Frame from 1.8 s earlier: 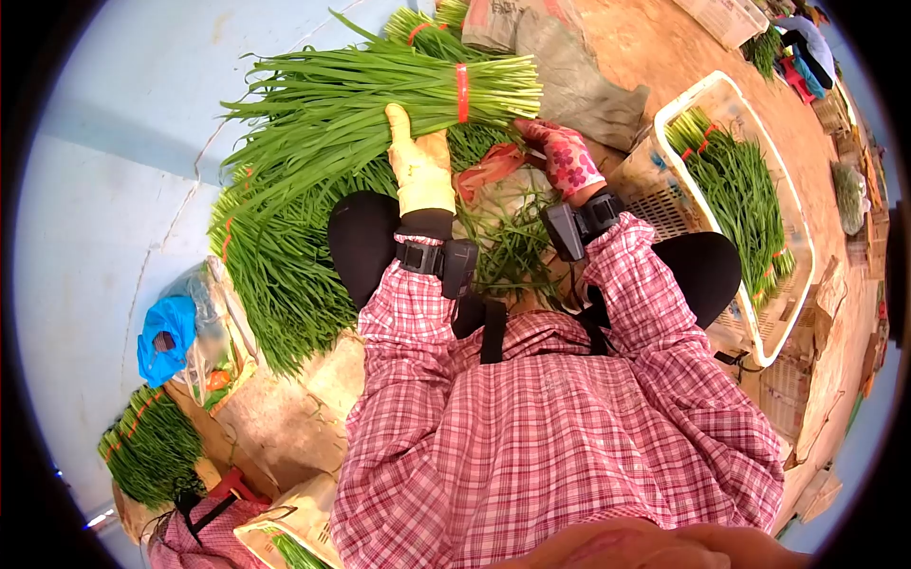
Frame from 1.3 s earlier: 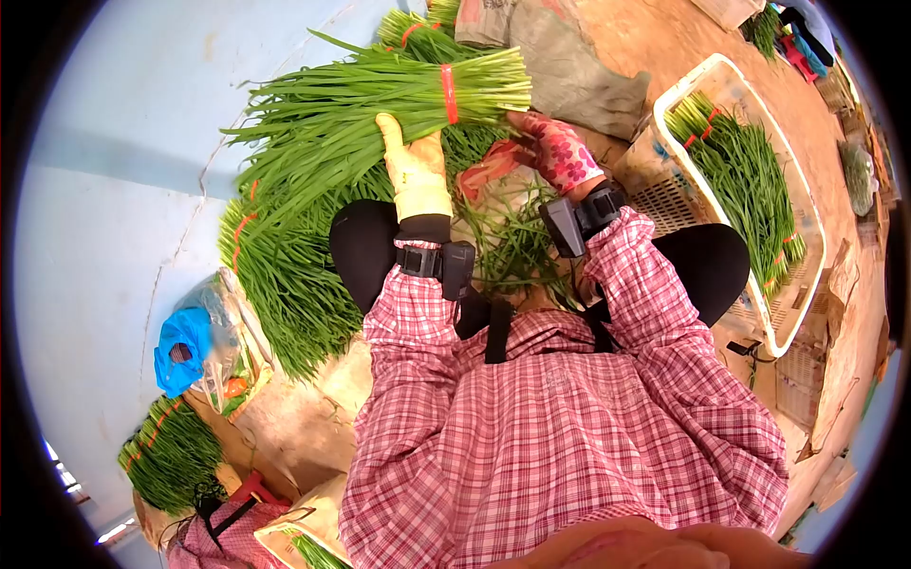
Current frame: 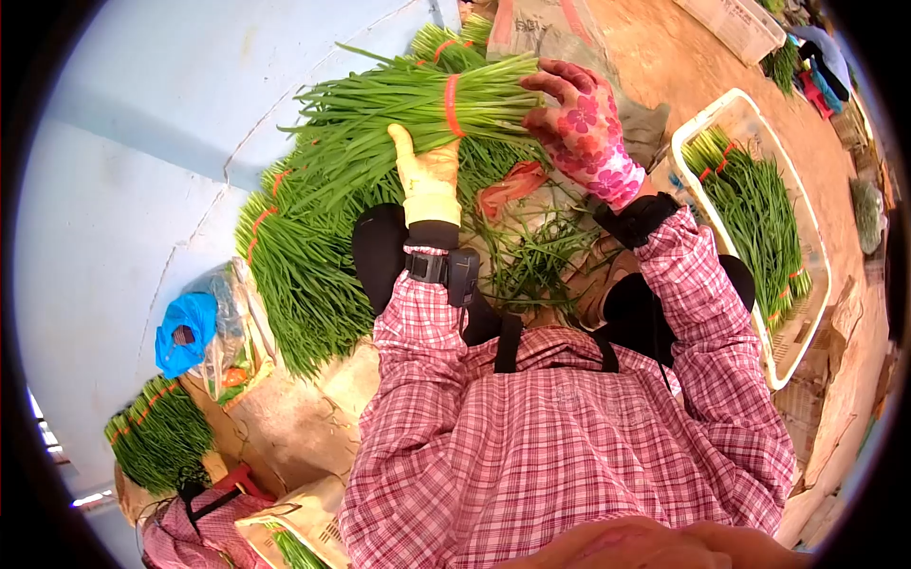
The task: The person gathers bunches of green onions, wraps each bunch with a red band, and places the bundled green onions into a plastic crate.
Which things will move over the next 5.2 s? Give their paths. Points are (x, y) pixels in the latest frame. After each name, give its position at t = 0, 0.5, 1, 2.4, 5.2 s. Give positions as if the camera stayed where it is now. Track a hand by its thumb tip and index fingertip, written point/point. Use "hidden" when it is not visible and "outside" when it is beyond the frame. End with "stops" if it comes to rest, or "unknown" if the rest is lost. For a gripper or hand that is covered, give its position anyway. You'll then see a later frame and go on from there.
green onion bunch with red band: (406, 111) (384, 112) (419, 99) (425, 100) (608, 125)
left hand: (387, 125)/(407, 108) (360, 129)/(380, 112) (375, 125)/(420, 109) (377, 127)/(422, 107) (576, 105)/(595, 124)
right hand: (538, 124)/(528, 115) (639, 168)/(634, 151) (517, 128)/(524, 119) (539, 153)/(541, 151) (645, 143)/(623, 144)

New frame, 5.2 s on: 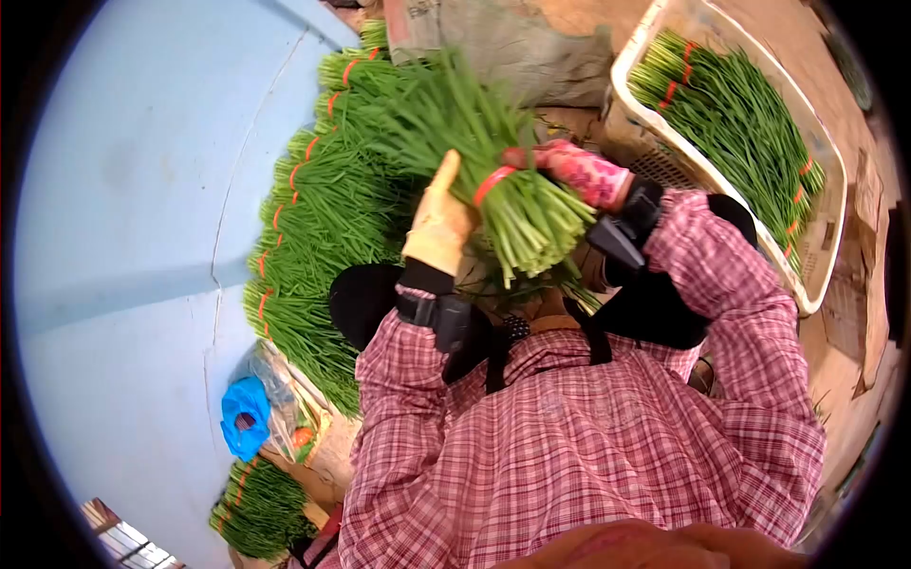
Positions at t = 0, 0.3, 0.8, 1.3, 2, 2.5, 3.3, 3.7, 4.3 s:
green onion bunch with red band: (481, 164) (512, 187) (483, 169) (604, 230) (673, 219) (716, 136) (697, 147) (692, 145) (690, 142)
green onion bunch with red band: hidden hidden (780, 171) (780, 171) (780, 171) (780, 171) (780, 171) (768, 182) (763, 186)
left hand: (446, 160)/(475, 159) (490, 192)/(506, 178) (450, 196)/(483, 191) (598, 261)/(606, 255) (697, 244)/(687, 230) (743, 157)/(730, 151) (709, 153)/(708, 155) stops
right hand: (517, 170)/(501, 175) (553, 149)/(533, 185) (505, 175)/(491, 177) (692, 288)/(656, 260) (781, 292)/(769, 273) (783, 231)/(779, 222) (767, 222)/(767, 231) (786, 198)/(784, 196) (787, 144)/(786, 153)

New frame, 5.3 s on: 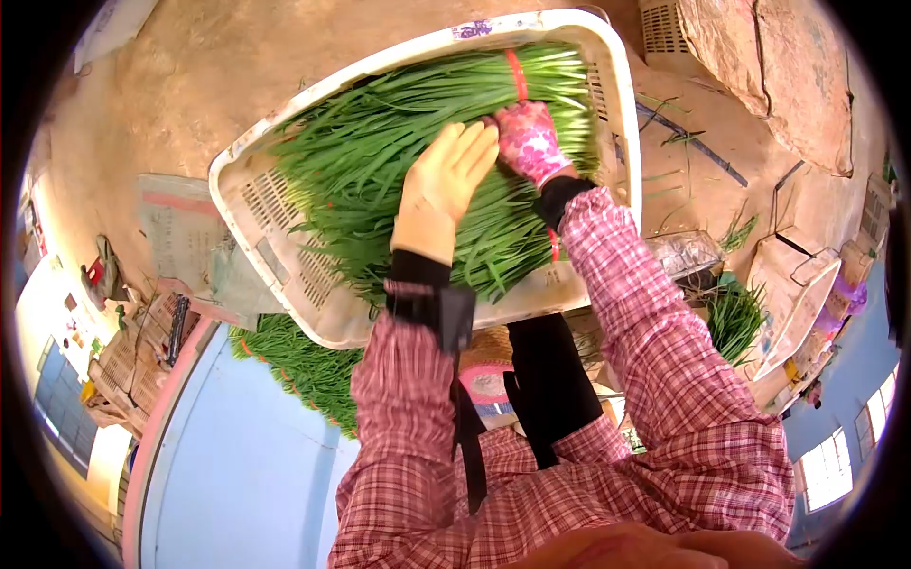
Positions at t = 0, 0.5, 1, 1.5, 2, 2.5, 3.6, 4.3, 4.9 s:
left hand: (448, 125)/(469, 120) (464, 147)/(449, 87) (454, 136)/(431, 81) (433, 125)/(408, 75) (468, 240)/(438, 184) (469, 272)/(457, 207) (437, 152)/(415, 92) (427, 138)/(410, 84) (473, 279)/(478, 209)
right hand: (485, 122)/(499, 125) (481, 99)/(474, 65) (488, 95)/(474, 62) (484, 93)/(470, 60) (456, 220)/(439, 180) (501, 267)/(518, 257) (457, 136)/(441, 88) (449, 114)/(434, 83) (492, 185)/(491, 179)

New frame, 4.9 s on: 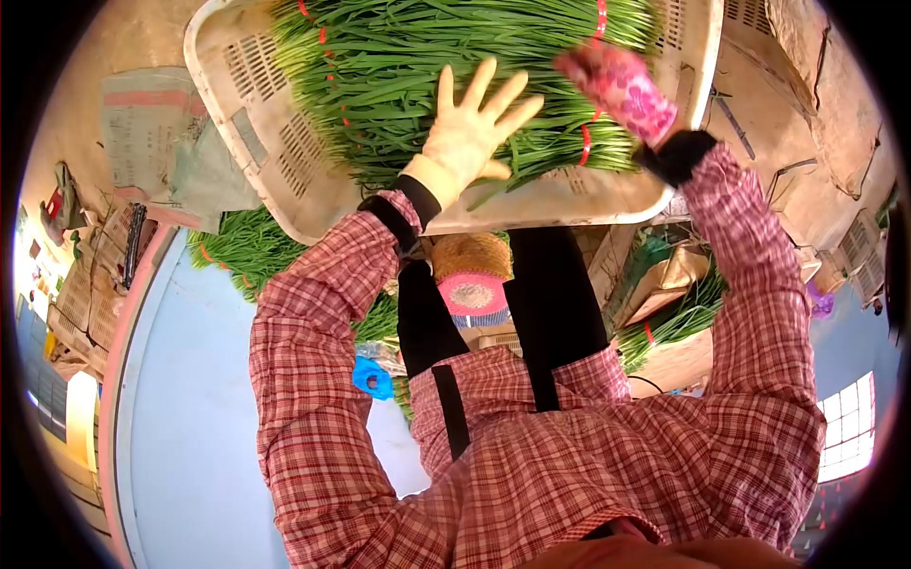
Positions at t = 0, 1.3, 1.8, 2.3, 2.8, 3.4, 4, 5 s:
left hand: (507, 172)/(534, 94) (463, 97)/(465, 36) (467, 110)/(432, 52) (358, 293)/(349, 282) (289, 332)/(282, 327) (266, 438)/(255, 436) (325, 461)/(314, 460) (342, 452)/(328, 450)
right hand: (558, 72)/(553, 67) (430, 6)/outside outside (370, 289)/(364, 284) (285, 334)/(281, 331) (243, 354)/(236, 348) (342, 335)/(334, 328) (346, 291)/(338, 282)

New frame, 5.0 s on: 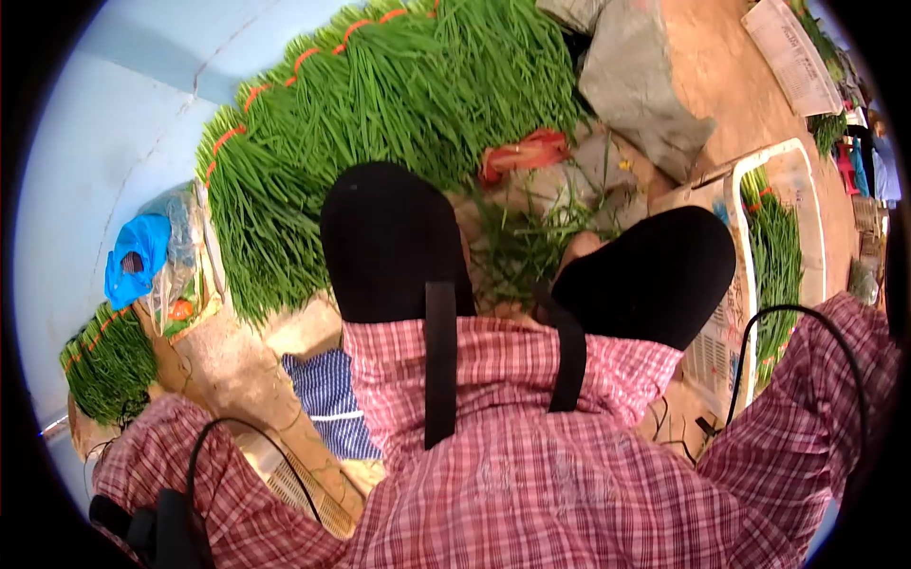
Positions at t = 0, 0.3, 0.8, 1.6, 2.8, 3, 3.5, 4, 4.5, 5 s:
green onion bunch with red band: hidden hidden hidden outside outside outside outside (645, 17) (583, 42) (589, 24)
right hand: (589, 238)/(589, 212) (608, 226)/(607, 199) (684, 158)/(679, 132) (603, 19)/outside outside outside outside (761, 67)/(750, 12) (723, 103)/(713, 92) outside

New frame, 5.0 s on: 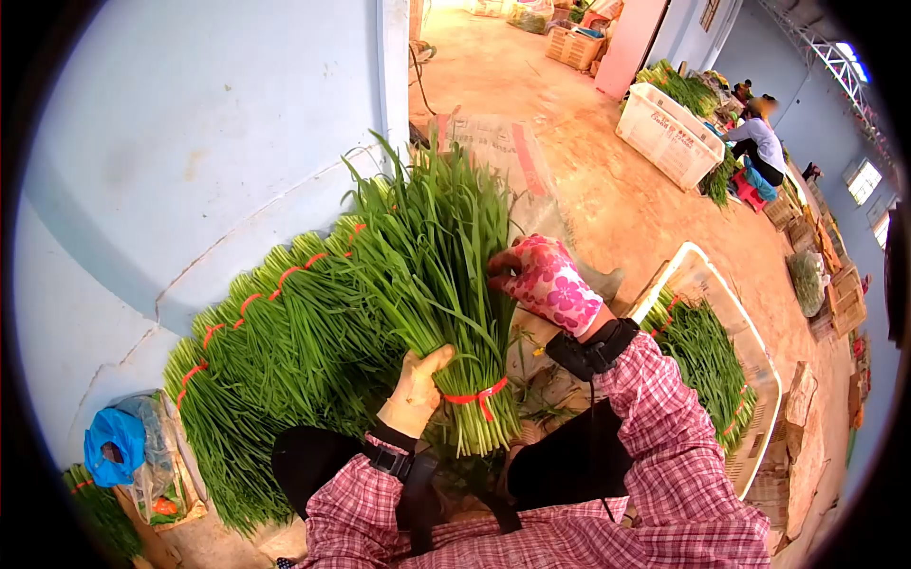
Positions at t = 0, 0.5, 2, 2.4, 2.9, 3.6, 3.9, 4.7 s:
green onion bunch with red band: (448, 306) (446, 310) (413, 297) (385, 292) (355, 291) (361, 292) (338, 299) (686, 258)
left hand: (441, 347)/(444, 332) (440, 346)/(441, 335) (392, 326)/(430, 313) (375, 311)/(380, 345) (354, 312)/(358, 324) (344, 310)/(360, 316) (334, 313)/(350, 327) (419, 335)/(434, 292)
right hand: (498, 277)/(495, 265) (526, 280)/(514, 271) (480, 297)/(476, 275) (484, 341)/(484, 335) (500, 359)/(504, 354) (466, 399)/(468, 394) (483, 382)/(494, 372) (698, 314)/(659, 303)

